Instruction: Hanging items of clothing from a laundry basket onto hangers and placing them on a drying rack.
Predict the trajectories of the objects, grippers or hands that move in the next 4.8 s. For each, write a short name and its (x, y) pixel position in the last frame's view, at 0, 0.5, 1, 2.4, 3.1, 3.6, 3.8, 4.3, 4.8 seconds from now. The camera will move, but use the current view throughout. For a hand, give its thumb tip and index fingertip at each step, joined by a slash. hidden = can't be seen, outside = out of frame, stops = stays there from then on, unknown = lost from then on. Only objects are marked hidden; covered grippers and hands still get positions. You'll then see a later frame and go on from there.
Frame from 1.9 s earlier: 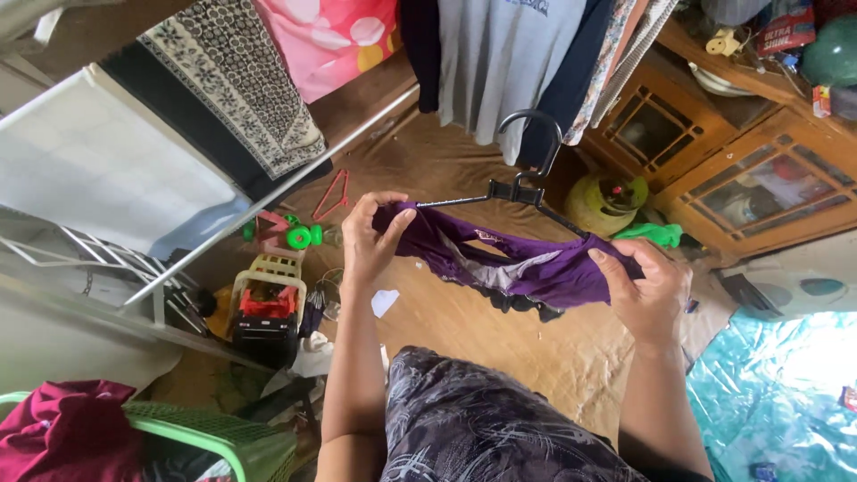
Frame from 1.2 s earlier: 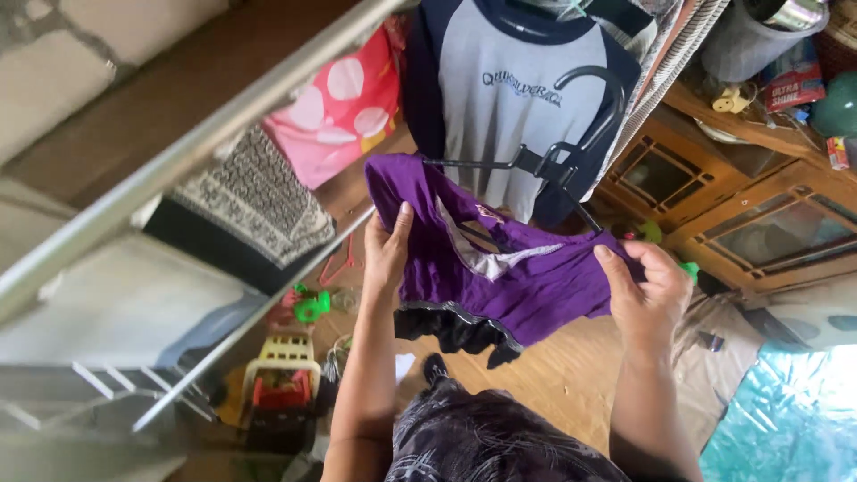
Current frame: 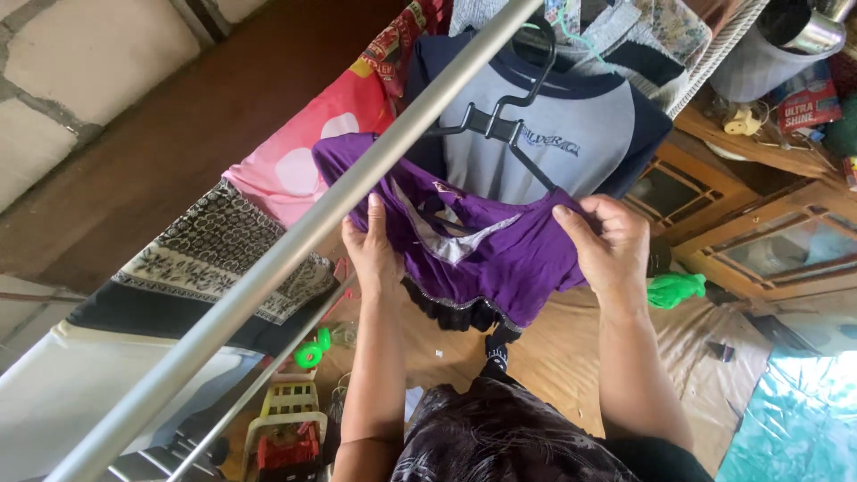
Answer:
purple top on black hanger: (462, 241) (482, 197) (519, 185) (654, 206) (670, 216) (667, 221) (654, 217) (623, 207) (611, 172)
left hand: (374, 197)/(366, 185) (403, 174)/(390, 165) (444, 224)/(438, 212) (641, 258)/(640, 256) (661, 288)/(657, 275) (672, 311)/(690, 302) (669, 302)/(681, 294) (647, 305)/(653, 296) (580, 276)/(589, 269)
right hand: (561, 209)/(565, 214) (559, 170)/(577, 163) (608, 231)/(616, 232) (798, 235)/(797, 233) (772, 243)/(768, 245) (733, 250)/(755, 244) (719, 258)/(714, 257) (702, 251)/(707, 248) (716, 234)/(729, 229)

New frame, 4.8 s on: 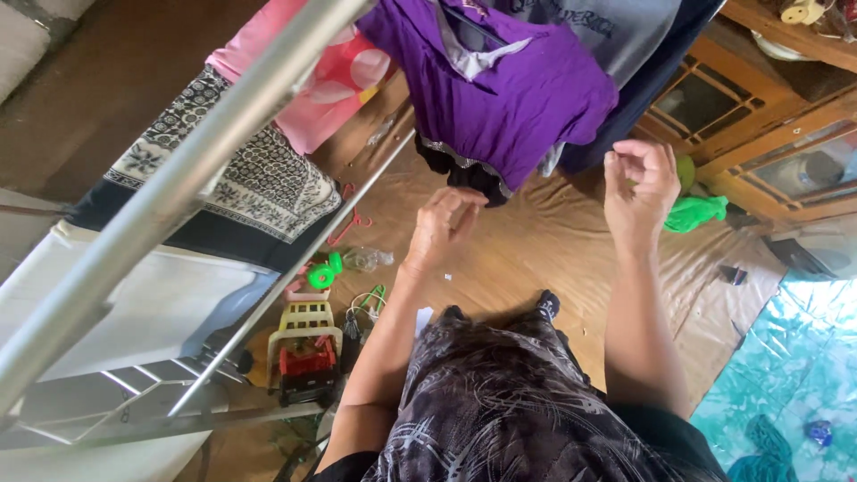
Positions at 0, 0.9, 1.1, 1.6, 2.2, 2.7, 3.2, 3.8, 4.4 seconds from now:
purple top on black hanger: (498, 91) (456, 81) (443, 79) (454, 76) (439, 69) (439, 79) (392, 117) stops
left hand: (473, 206)/(480, 199) (403, 121)/(405, 97) (414, 112)/(415, 87) (434, 105)/(417, 104) (417, 92)/(402, 93) (420, 118)/(415, 104) (417, 163)/(419, 148) (447, 235)/(453, 222) (607, 137)/(622, 111)
right hand: (610, 155)/(620, 149) (475, 61)/(483, 54) (471, 74)/(484, 70) (469, 102)/(476, 89) (461, 94)/(467, 86) (470, 102)/(446, 81) (475, 160)/(468, 140) (503, 242)/(504, 227) (663, 154)/(664, 141)

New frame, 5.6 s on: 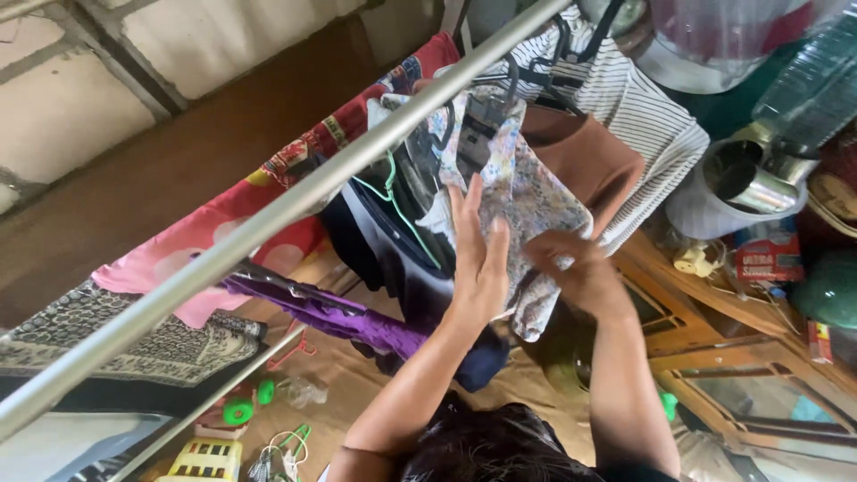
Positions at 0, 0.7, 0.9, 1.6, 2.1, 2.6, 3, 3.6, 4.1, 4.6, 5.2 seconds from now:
floral collared shirt on hanger: (529, 201) (517, 199) (532, 201) (534, 204) (531, 196) (562, 181) (583, 192) stops
left hand: (502, 222)/(473, 179) (516, 245)/(463, 193) (534, 227)/(477, 177) (512, 213)/(507, 216) (513, 220)/(510, 212) (531, 275)/(528, 264) (533, 323)/(530, 311) (533, 446)/(525, 444) outside outside outside
right hand: (535, 261)/(528, 253) (527, 107)/(523, 126) (529, 111)/(534, 116) (546, 134)/(560, 141) (528, 154)/(537, 151) (539, 219)/(547, 216) (552, 256)/(559, 253) (560, 351)/(559, 342) (547, 452)/(547, 447) outside outside

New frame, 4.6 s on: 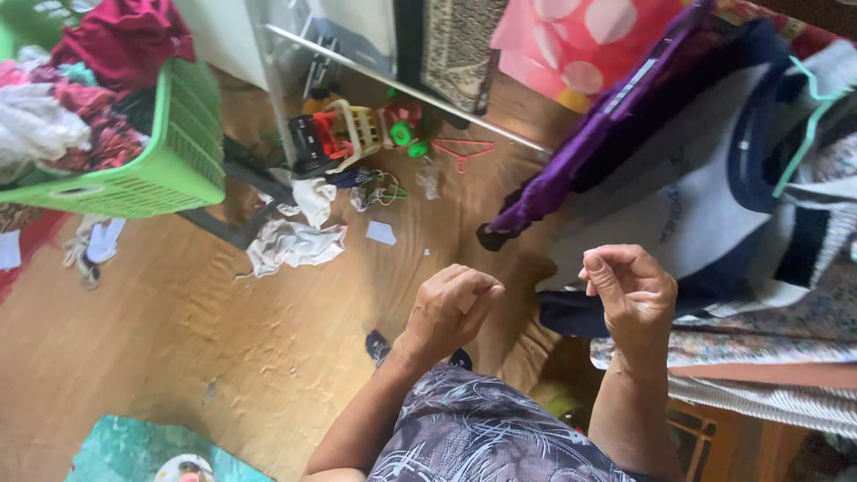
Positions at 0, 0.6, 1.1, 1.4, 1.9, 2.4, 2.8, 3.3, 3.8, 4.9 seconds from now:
white patterned garment: (34, 131) (34, 131) (34, 131) (34, 131) (34, 131) (34, 131) (34, 131) (34, 131) (13, 156) (82, 150)
left hand: (499, 291)/(492, 287) (294, 252)/(286, 251) (107, 259)/(102, 260) (30, 285)/(27, 287) outside outside outside outside outside outside
right hand: (589, 258)/(592, 258) (395, 208)/(399, 207) (226, 177)/(229, 172) (139, 185)/(141, 180) (56, 165)/(57, 163) outside outside outside outside (24, 123)/(33, 82)

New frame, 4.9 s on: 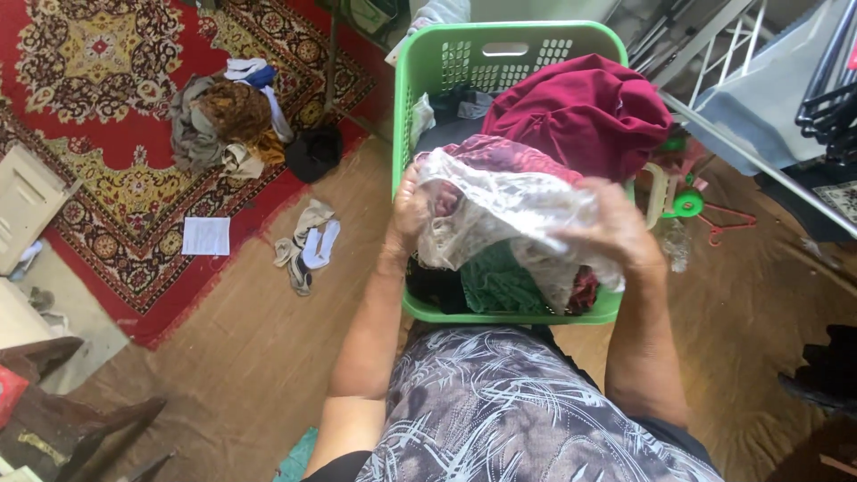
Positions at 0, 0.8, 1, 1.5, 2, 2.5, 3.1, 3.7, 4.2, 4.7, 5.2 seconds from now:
white patterned garment: (506, 214) (627, 162) (611, 153) (630, 160) (579, 162) (525, 165) (558, 187) (531, 203) (584, 200) (629, 212) (725, 255)
left hand: (435, 175)/(438, 163) (473, 188)/(490, 160) (452, 147)/(458, 118) (493, 112)/(487, 74) (498, 100)/(485, 55) (515, 91)/(519, 57) (494, 194)/(500, 160) (478, 179)/(498, 152) (510, 209)/(505, 188) (531, 207)/(548, 191) (621, 184)/(651, 178)
right hand: (564, 225)/(583, 181) (745, 173)/(769, 144) (777, 156)/(823, 133) (813, 120)/(843, 110) (713, 134)/(735, 119) (558, 171)/(572, 129) (659, 118)/(650, 116) (532, 210)/(540, 160) (647, 156)/(647, 147) (769, 198)/(760, 192) outside

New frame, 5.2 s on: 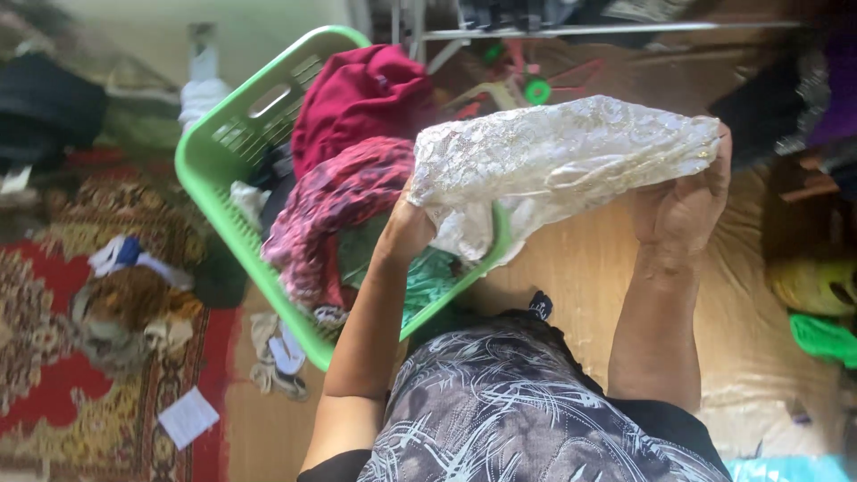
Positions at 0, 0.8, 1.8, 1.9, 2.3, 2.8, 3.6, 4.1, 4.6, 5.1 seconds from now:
white patterned garment: (556, 161) (667, 153) outside (813, 207) (711, 170) (736, 183) (721, 127) (706, 138) (708, 166) (670, 197)
left hand: (428, 178)/(451, 151) (598, 110)/(612, 105) (748, 98)/(765, 75) (726, 121)/(747, 86) (634, 136)/(643, 149) (655, 61)/(683, 74) (681, 32)/(708, 35) (687, 51)/(710, 33) (640, 67)/(646, 65) (605, 115)/(606, 90)
right hand: (694, 142)/(696, 133) (829, 185)/(837, 160) outside outside (787, 248)/(773, 228) (834, 279)/outside (818, 236)/(812, 241) (802, 208)/(824, 177) outside (777, 220)/(780, 197)

